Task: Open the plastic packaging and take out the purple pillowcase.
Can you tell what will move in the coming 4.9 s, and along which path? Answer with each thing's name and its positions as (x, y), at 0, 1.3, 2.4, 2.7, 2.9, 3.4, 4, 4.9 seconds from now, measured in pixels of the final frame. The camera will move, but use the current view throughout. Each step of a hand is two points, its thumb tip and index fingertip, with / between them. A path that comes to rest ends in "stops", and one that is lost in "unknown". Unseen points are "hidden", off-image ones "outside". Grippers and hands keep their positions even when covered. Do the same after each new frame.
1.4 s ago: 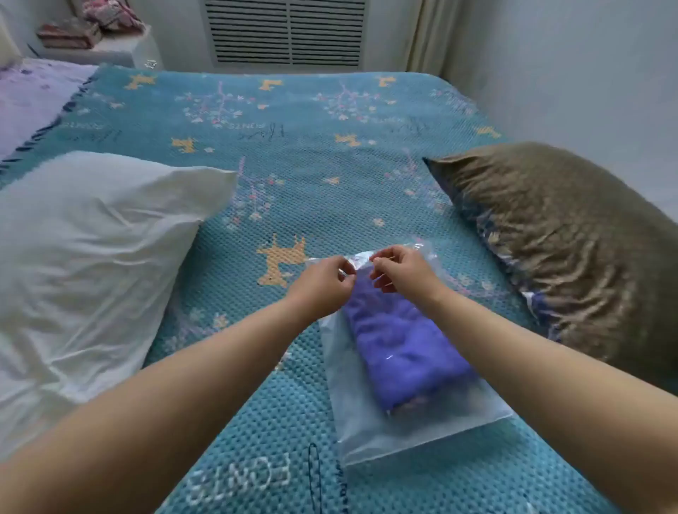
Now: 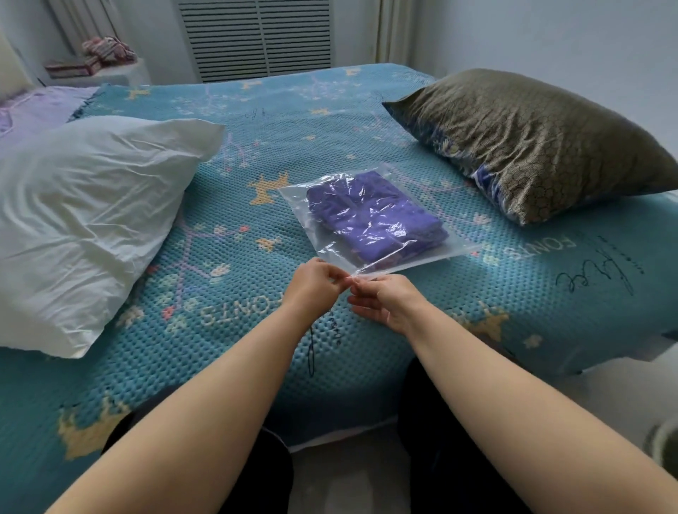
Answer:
clear plastic bag: (373, 220) (394, 238) (403, 244) (407, 249) (403, 247) (405, 247) (423, 244) (438, 240)
purple floral pillowcase: (373, 217) (380, 229) (383, 236) (382, 236) (384, 237) (384, 237) (396, 245) (400, 255)
left hand: (352, 278)/(348, 276) (380, 284)/(378, 289) (387, 296)/(380, 299) (368, 274)/(363, 282) (382, 291)/(381, 303) (378, 288)/(372, 260) (381, 236)/(373, 233) (391, 252)/(383, 259)
right hand: (351, 282)/(348, 282) (379, 279)/(381, 287) (389, 294)/(385, 309) (385, 308)/(381, 316) (399, 292)/(404, 301) (419, 286)/(429, 285) (441, 275)/(457, 277) (406, 294)/(408, 302)

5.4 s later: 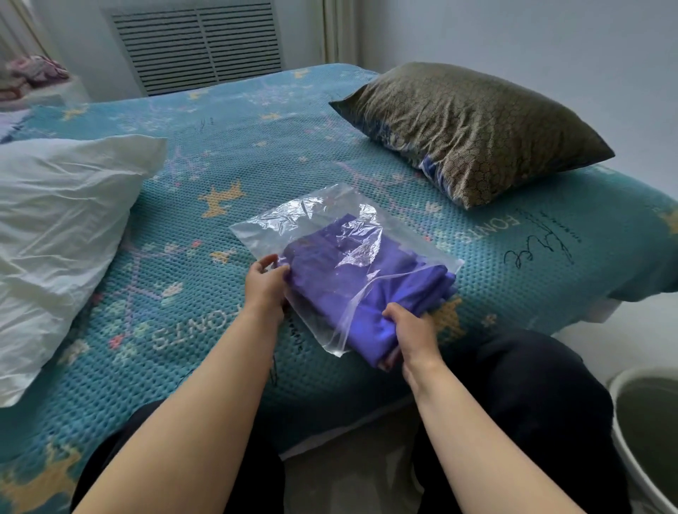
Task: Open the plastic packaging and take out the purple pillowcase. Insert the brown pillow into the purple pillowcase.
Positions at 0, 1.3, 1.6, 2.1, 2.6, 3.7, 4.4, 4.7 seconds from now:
clear plastic bag: (339, 254) (233, 228) (213, 173) stops
purple floral pillowcase: (366, 286) (391, 232) (375, 194) (325, 278) (302, 133) (264, 280) (261, 266) (267, 268)
left hand: (289, 266)/(279, 255) (234, 273)/(219, 266) (240, 199)/(236, 199) (252, 217)/(281, 259) (216, 204)/(224, 206) (215, 256)/(226, 256) (175, 245)/(160, 256) (177, 280)/(160, 294)
right hand: (386, 312)/(389, 308) (420, 244)/(434, 225) (407, 191)/(409, 173) (368, 238)/(368, 225) (354, 140)/(358, 152) (229, 259)/(242, 268) (309, 248)/(325, 241) (340, 209)/(340, 214)

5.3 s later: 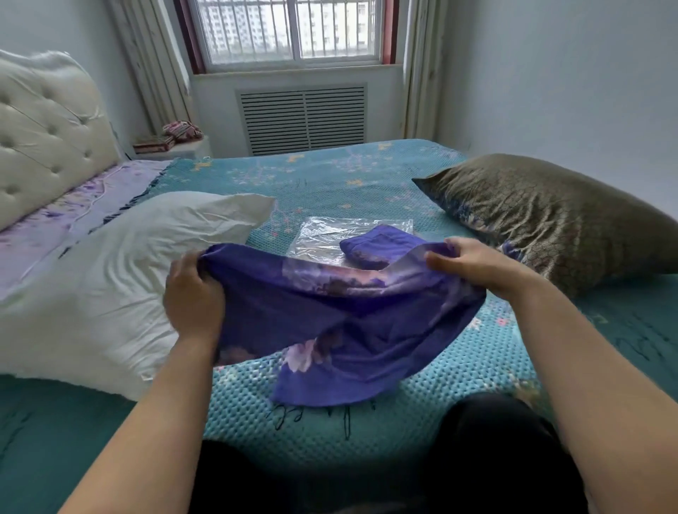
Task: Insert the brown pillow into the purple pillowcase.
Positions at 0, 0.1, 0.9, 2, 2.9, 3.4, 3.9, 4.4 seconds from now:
purple floral pillowcase: (339, 318) (340, 328) (418, 324) (351, 365) (344, 399) (342, 329) (345, 309) (335, 315)
left hand: (195, 271)/(197, 251) (168, 258)/(171, 242) (387, 359)/(398, 341) (295, 343)/(280, 319) (250, 321)/(243, 318) (345, 326)/(317, 321) (352, 309)/(344, 343) (319, 281)/(323, 294)
right hand: (418, 266)/(431, 268) (446, 301)/(454, 299) (327, 223)/(300, 194) (361, 345)/(370, 359) (389, 365)/(407, 348) (394, 293)/(389, 272) (353, 329)/(364, 335) (352, 300)/(355, 296)

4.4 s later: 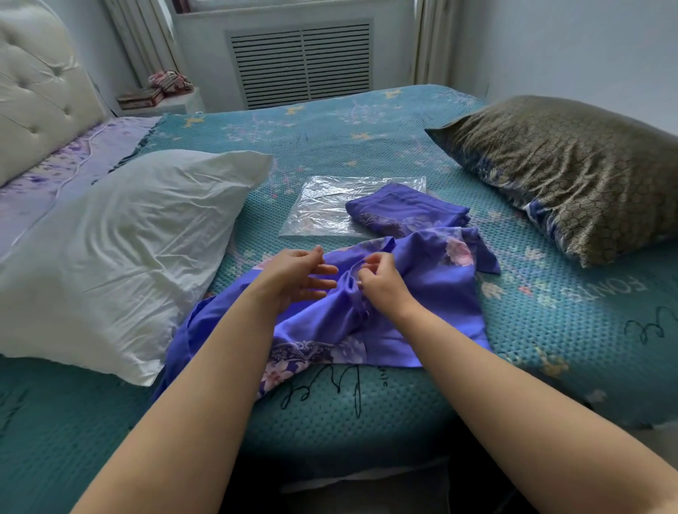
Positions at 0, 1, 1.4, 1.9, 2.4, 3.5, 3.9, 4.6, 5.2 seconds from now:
purple floral pillowcase: (344, 307) (295, 281) (300, 304) (296, 314) stops
brown patterned pillow: (567, 174) (567, 174) (567, 174) (592, 172) (512, 237) (555, 303) (548, 300) (559, 301) (606, 309)
left hand: (324, 250)/(328, 265) (226, 223)/(246, 213) (258, 260)/(235, 244) (383, 267)/(383, 269) (399, 219)/(402, 222) (379, 266)/(392, 247) (421, 351)/(428, 289) (434, 296)/(423, 282) (436, 299)/(475, 221)
right hand: (360, 270)/(364, 266) (352, 286)/(392, 234) (342, 291)/(349, 292) (589, 236)/(577, 252) (471, 206)/(480, 214) (409, 289)/(437, 231) (422, 260)/(423, 257) (430, 222)/(448, 207) (443, 262)/(469, 268)

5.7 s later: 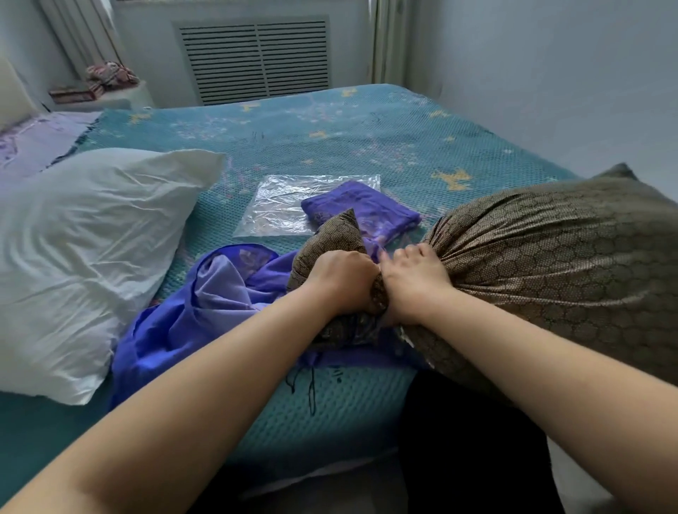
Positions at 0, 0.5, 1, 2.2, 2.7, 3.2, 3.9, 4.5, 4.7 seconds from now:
purple floral pillowcase: (212, 307) (212, 307) (242, 340) (200, 378) (191, 365) (233, 362) (218, 319) (229, 298) (235, 294)
brown patterned pillow: (524, 286) (505, 283) (451, 281) (454, 264) (444, 266) (443, 280) (451, 274) (451, 282) (445, 293)
left hand: (383, 294)/(374, 272) (341, 235)/(333, 242) (220, 285)/(227, 295) (216, 252)/(215, 259) (272, 226)/(260, 238) (233, 215)/(238, 214) (282, 241)/(281, 254) (297, 303)/(291, 302) (272, 324)/(292, 320)
right hand: (372, 325)/(382, 248) (395, 278)/(387, 266) (331, 245)/(336, 234) (305, 346)/(295, 321) (287, 357)/(281, 337) (281, 333)/(248, 261) (277, 311)/(270, 282) (291, 275)/(290, 231) (280, 291)/(281, 235)

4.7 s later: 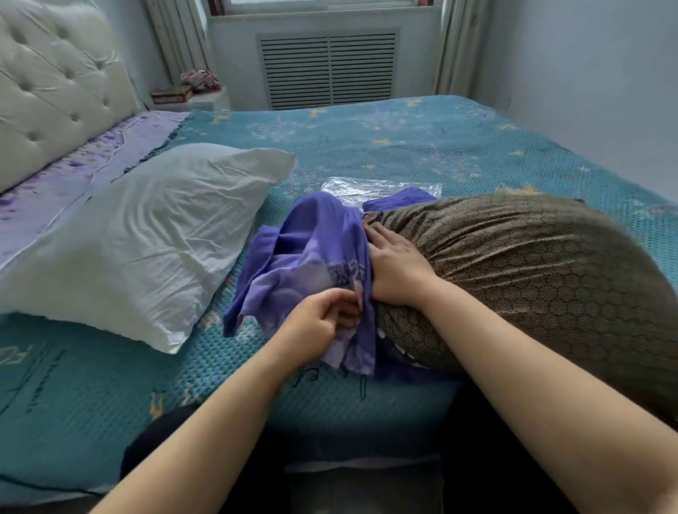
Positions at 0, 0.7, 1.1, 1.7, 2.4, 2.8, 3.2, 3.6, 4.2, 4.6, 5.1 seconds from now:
purple floral pillowcase: (312, 276) (311, 268) (329, 275) (350, 310) (344, 337) (339, 344) (355, 320) (353, 316) (359, 308) (371, 294) (352, 305)
brown patterned pillow: (524, 291) (548, 306) stops
left hand: (340, 308)/(359, 306) (303, 286)/(295, 273) (279, 268)/(280, 274) (311, 335)/(308, 336) (305, 225)/(294, 242) (306, 244)/(288, 248) (273, 235)/(258, 238) (273, 227)/(260, 233) (355, 248)/(342, 261) (351, 285)/(359, 275) (299, 330)/(268, 348)
right hand: (348, 280)/(352, 230) (362, 310)/(390, 297) (423, 304)/(421, 309) (367, 213)/(382, 195) (342, 211)/(359, 224) (342, 204)/(350, 209) (443, 169)/(450, 175) (443, 169)/(456, 176) (417, 247)/(452, 245) (500, 233)/(495, 251) (439, 303)/(455, 331)

